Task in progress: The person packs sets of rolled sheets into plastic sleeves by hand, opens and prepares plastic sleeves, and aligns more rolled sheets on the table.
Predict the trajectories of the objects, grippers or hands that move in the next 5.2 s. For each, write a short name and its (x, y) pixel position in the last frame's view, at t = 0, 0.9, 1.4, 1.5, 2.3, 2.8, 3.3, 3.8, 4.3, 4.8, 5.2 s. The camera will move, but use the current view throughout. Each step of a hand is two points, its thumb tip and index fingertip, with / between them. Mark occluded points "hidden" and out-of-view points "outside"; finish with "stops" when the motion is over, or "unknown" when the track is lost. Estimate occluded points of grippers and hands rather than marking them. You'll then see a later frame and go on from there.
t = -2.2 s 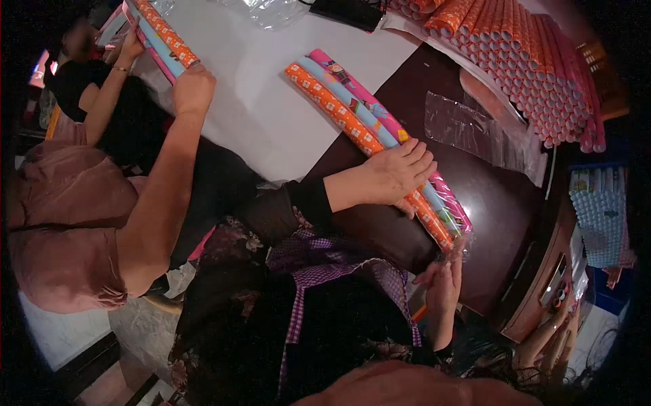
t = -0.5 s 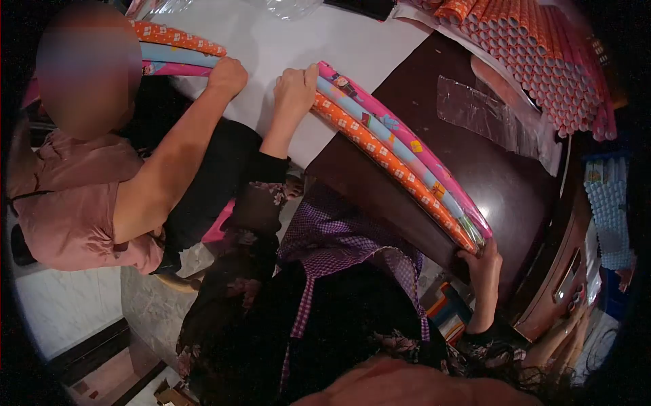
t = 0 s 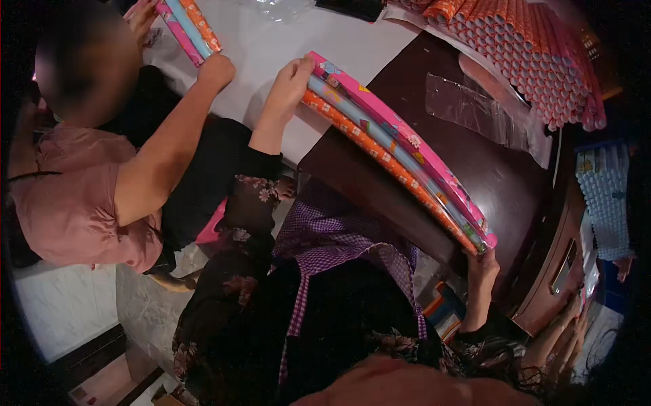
sleeved set of orange, blue and pink rolls: (407, 147) (424, 173) (447, 185) (452, 187) (398, 154) (401, 171) (418, 199) (419, 200) (408, 194) (381, 163) (388, 160)
left hand: (300, 50)/(316, 63) (388, 133)/(393, 104) (426, 206)/(444, 167) (427, 207)/(444, 166) (422, 201)/(440, 167) (399, 176)/(401, 143) (409, 233)/(405, 220) (460, 274)/(457, 266) (474, 281)/(474, 276) (476, 265)/(474, 260) (475, 264)/(475, 257)
right hand: (471, 250)/(485, 235) (457, 256)/(473, 246) (458, 261)/(477, 246) (463, 265)/(481, 248) (459, 257)/(479, 235) (461, 255)/(468, 248) (460, 238)/(461, 227) (447, 219)/(451, 212) (439, 210)/(441, 195) (417, 183)/(411, 172) (416, 179)/(413, 173)

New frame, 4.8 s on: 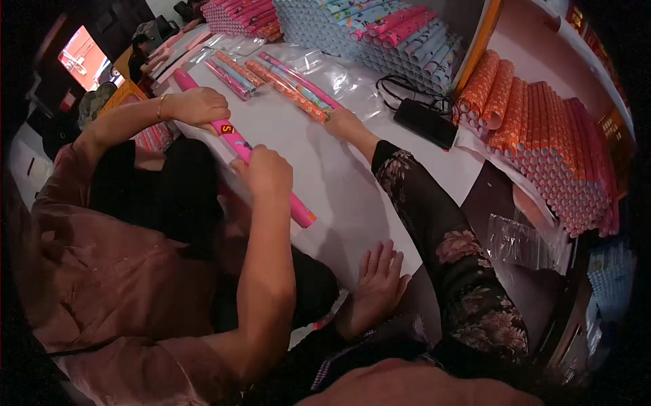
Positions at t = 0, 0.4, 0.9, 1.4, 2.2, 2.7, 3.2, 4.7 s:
clear plastic sleeve: (524, 245) (524, 245) (524, 245) (524, 245) (524, 245) (524, 245) (531, 275) (494, 313)
left hand: (406, 275)/(398, 252) (407, 275)/(401, 250) (374, 271)/(373, 246) (349, 265)/(363, 251) unknown
right hand: (323, 120)/(327, 119) (325, 118)/(326, 117) (364, 179)/(370, 166) (476, 350)/(484, 340) (458, 363)/(463, 359) (458, 357)/(464, 351) (494, 350)/(497, 343) (518, 356)/(529, 341)

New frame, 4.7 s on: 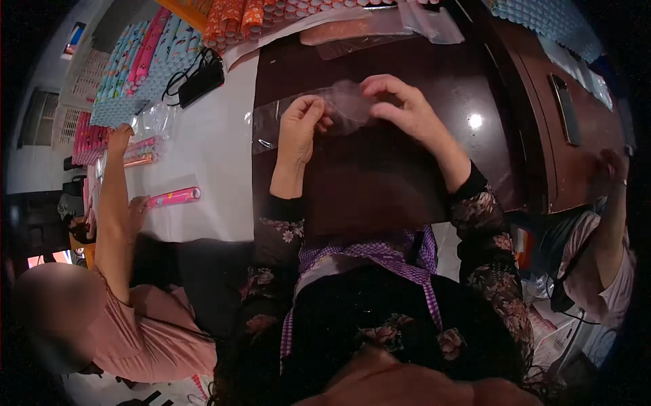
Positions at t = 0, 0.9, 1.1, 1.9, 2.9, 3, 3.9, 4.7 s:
left hand: (319, 102)/(325, 102) (338, 108)/(338, 105) (351, 115)/(348, 114) (341, 112)/(347, 114) (335, 111)/(343, 112) (333, 111)/(344, 112) (348, 115)/(350, 114) (339, 110)/(340, 116)
right hand: (370, 107)/(365, 92) (366, 115)/(371, 116) (362, 116)/(371, 116) (353, 125)/(352, 122) (349, 126)/(351, 119) (353, 119)/(355, 108) (352, 126)/(358, 109) (355, 121)/(358, 104)

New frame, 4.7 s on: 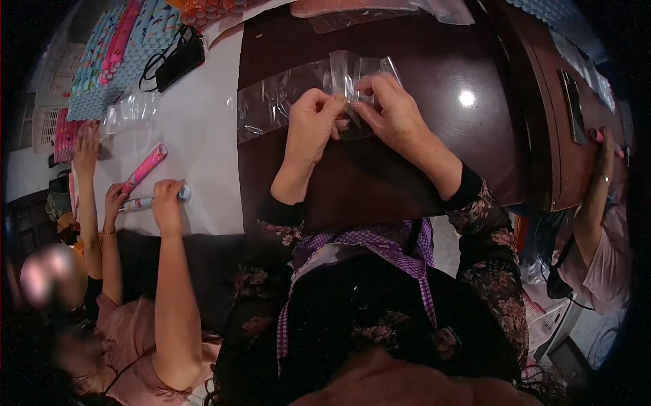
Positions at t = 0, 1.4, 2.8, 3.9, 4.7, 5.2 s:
clear plastic sleeve: (320, 89) (328, 107) (349, 117) (288, 64) (336, 62) (317, 71)
left hand: (340, 96)/(340, 102) (262, 92)/(264, 96) (270, 94)/(262, 104) (220, 206)/(275, 81) (200, 71)/(212, 52) (209, 95)/(218, 82)
right hand: (358, 108)/(361, 90) (388, 96)/(386, 91) (301, 99)/(309, 73) (279, 57)/(271, 54) (418, 90)/(416, 92) (409, 67)/(406, 66)

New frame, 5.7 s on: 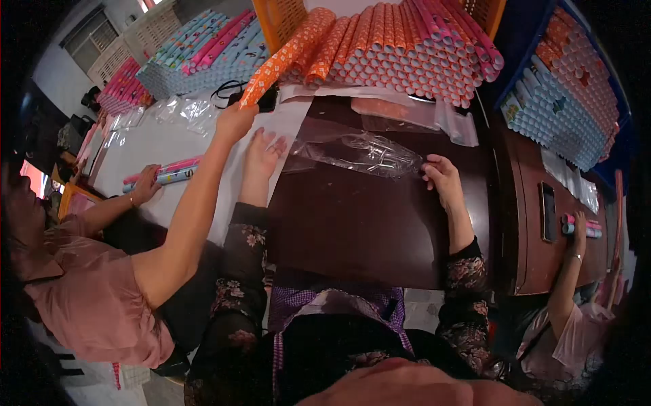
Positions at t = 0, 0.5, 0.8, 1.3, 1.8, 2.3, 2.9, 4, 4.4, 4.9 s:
pink patterned rolled sheet: hidden hidden hidden (426, 13) (422, 11) (422, 12) (422, 8) hidden hidden outside
left hand: (258, 128)/(265, 127) (282, 148)/(278, 142) (310, 158)/(309, 147) (314, 162)/(316, 153) (319, 163)/(321, 154) stops
right hand: (426, 166)/(426, 158) (426, 167)/(426, 161) (436, 137)/(434, 134) (426, 28)/(434, 24) (428, 34)/(430, 26) (430, 38)/(430, 32) (431, 26)/(430, 14) unknown

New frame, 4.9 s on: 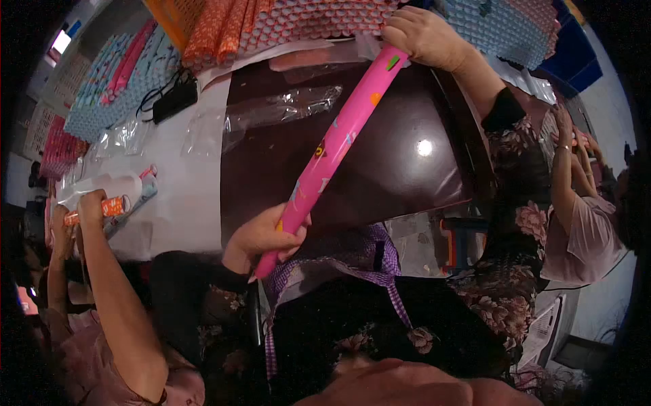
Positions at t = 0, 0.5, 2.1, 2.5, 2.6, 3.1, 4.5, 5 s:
pink patterned rolled sheet: (334, 147) outside outside outside outside outside outside outside
left hand: (318, 214)/(320, 200) outside outside unknown
right hand: (385, 94)/(384, 83) outside outside outside outside outside unknown

